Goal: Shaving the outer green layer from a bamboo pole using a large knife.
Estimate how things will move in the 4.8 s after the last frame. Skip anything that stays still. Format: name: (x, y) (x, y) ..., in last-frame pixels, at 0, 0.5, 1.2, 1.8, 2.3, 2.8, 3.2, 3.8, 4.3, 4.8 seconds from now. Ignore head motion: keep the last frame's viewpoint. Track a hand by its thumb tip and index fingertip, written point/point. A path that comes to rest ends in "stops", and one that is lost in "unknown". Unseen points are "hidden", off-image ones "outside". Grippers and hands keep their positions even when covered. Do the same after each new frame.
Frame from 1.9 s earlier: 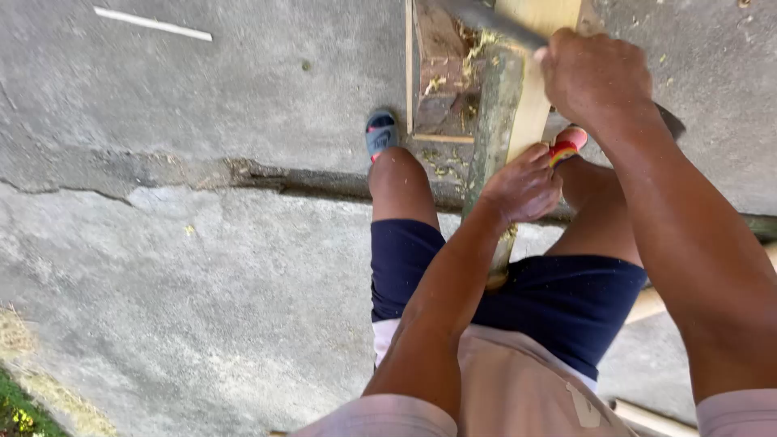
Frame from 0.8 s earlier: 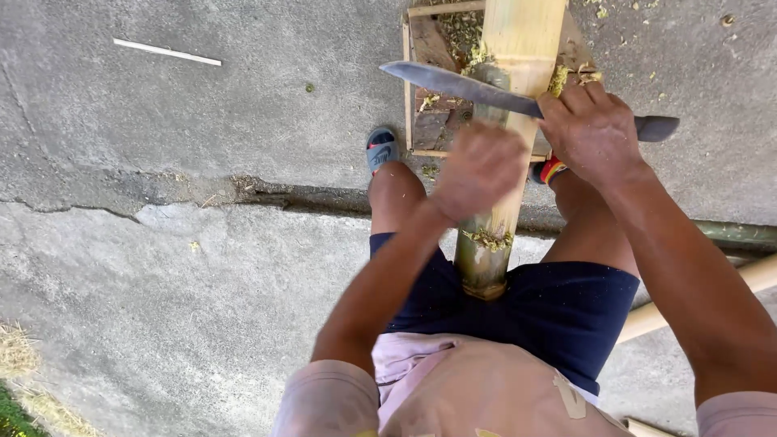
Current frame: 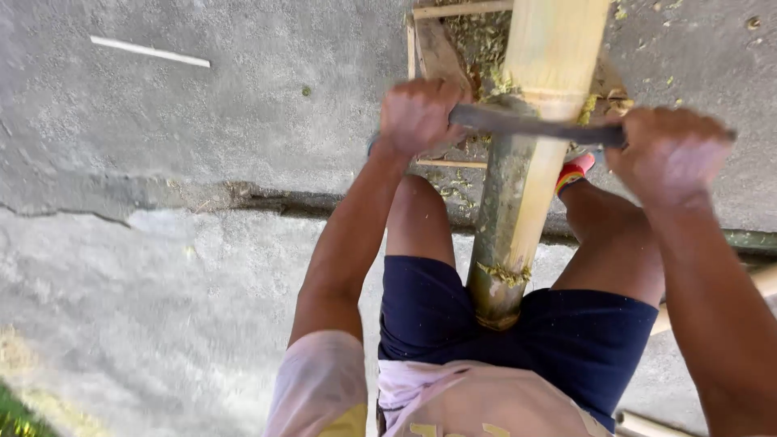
large knife with dark handle: (552, 129) (552, 125) (555, 108) (552, 109) (544, 128) (540, 113) (547, 108) (554, 125) (557, 115) (553, 93)
left hand: (459, 104)/(445, 95) (465, 87)/(444, 85) (460, 76)/(446, 88) (475, 112)/(441, 97) (459, 77)/(447, 86) (452, 91)/(442, 90) (456, 76)/(449, 76) (482, 80)/(451, 84) (490, 95)/(451, 87) (474, 72)/(448, 80)
right hand: (610, 118)/(641, 144) (645, 121)/(648, 142) (631, 98)/(650, 127) (642, 110)/(643, 133) (618, 120)/(632, 158) (619, 106)/(626, 141) (629, 121)/(635, 137) (636, 133)/(645, 161) (644, 127)/(654, 149) (613, 103)/(646, 122)

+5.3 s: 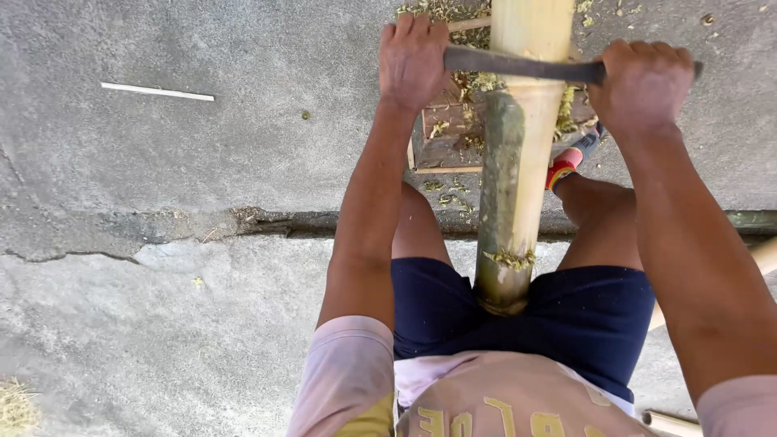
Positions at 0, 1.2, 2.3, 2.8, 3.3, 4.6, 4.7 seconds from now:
large knife with dark handle: (534, 69) (513, 77) (495, 164) (498, 134) (505, 163) (511, 110) (506, 141)
thick, partly shaved green bamboo pole: (520, 148) (501, 139) stops
left hand: (450, 57)/(442, 42) (510, 144)/(469, 146) (431, 144)/(413, 162) (431, 108)/(422, 121) (441, 135)/(429, 156) (438, 83)/(425, 108) (443, 116)/(427, 132)
right hand: (615, 77)/(617, 85) (526, 112)/(549, 109) (535, 161)/(548, 163) (551, 120)/(568, 136) (551, 153)/(561, 162) (583, 97)/(588, 113) (571, 138)/(580, 151)

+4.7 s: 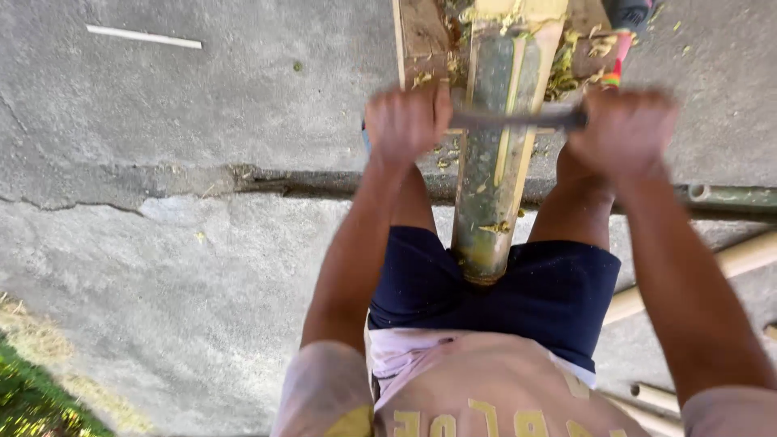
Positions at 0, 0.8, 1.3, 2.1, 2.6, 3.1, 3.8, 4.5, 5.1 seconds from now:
large knife with dark handle: (516, 120) (513, 189) (537, 70) (536, 69) (526, 137) (516, 171) (527, 77) (522, 128) (506, 177)
left hand: (442, 92)/(425, 109) (448, 155)/(431, 173) (445, 33)/(429, 65) (445, 27)/(431, 58) (447, 95)/(440, 99) (441, 138)/(426, 158) (437, 30)/(424, 60) (450, 86)/(431, 114) (446, 142)/(432, 156)
right hand: (595, 115)/(604, 132) (566, 182)/(576, 181) (615, 50)/(634, 80) (634, 44)/(640, 76) (609, 134)/(619, 156) (576, 164)/(591, 179) (615, 71)/(622, 92) (588, 118)/(596, 137) (551, 175)/(561, 178)

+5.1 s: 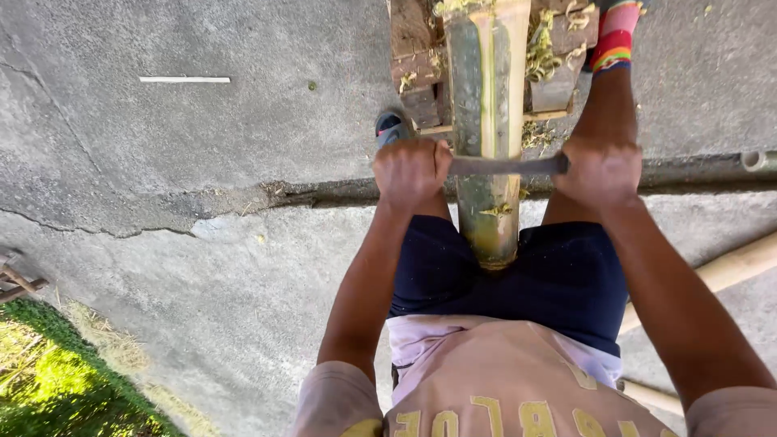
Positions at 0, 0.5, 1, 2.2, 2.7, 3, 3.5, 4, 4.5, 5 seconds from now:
large knife with dark handle: (506, 166) (511, 108) (506, 130) (520, 105) (522, 115) (517, 42) (521, 54) (508, 118) (507, 49) (511, 145)
left hand: (437, 139)/(427, 155) (431, 75)/(422, 103) (425, 103)/(415, 127) (431, 96)/(424, 122) (435, 97)/(427, 123) (423, 24)/(416, 59) (422, 35)/(415, 74) (427, 95)/(417, 121) (415, 29)/(406, 53) (452, 111)/(435, 130)
right hand: (557, 159)/(568, 161) (573, 94)/(587, 106) (528, 146)/(568, 114) (587, 56)/(605, 88) (596, 63)/(613, 93) outside/(611, 17) (612, 15)/(619, 42) (582, 70)/(594, 97) unknown

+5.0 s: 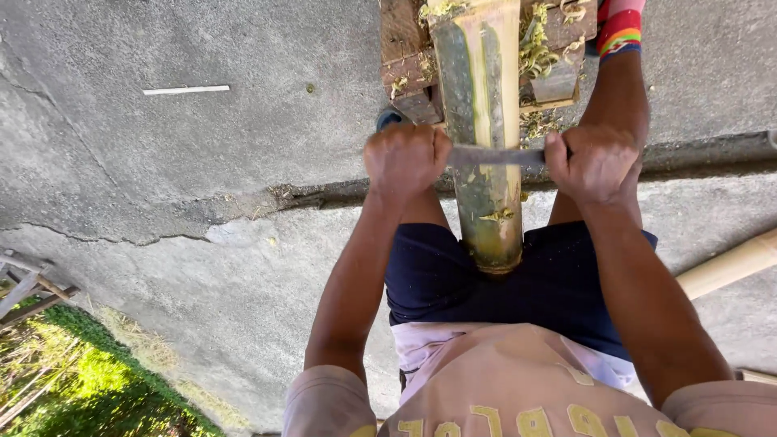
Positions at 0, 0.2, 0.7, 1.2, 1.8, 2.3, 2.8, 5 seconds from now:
large knife with dark handle: (500, 157) (503, 116) (490, 52) (482, 7) (491, 74) (502, 148) (482, 14) hidden
left hand: (436, 126)/(421, 146) (425, 87)/(412, 113) (428, 28)/(390, 67) (438, 15)/outside (449, 82)/(412, 82) (457, 154)/(428, 154) (440, 24)/outside unknown
right hand: (553, 130)/(569, 155) (561, 87)/(581, 118) (519, 60)/(549, 60) (521, 25)/(542, 12) (515, 84)/(557, 88) (514, 153)/(547, 150) (513, 23)/(531, 16) unknown

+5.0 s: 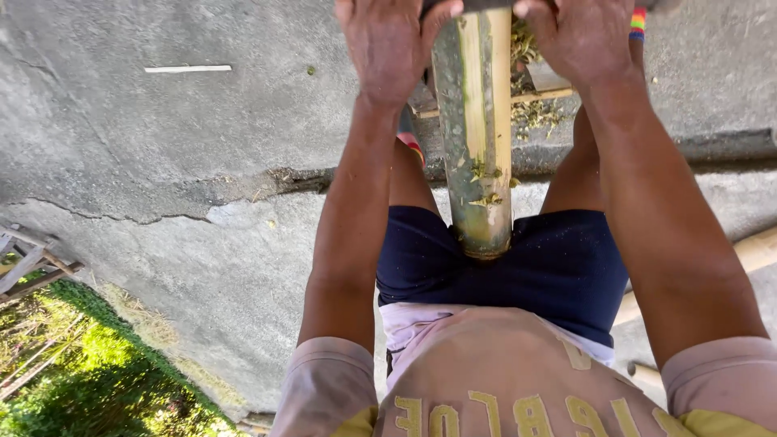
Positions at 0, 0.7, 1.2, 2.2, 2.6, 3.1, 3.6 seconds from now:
large knife with dark handle: hidden (506, 140) outside (498, 2) (492, 64) (498, 123) (497, 58)

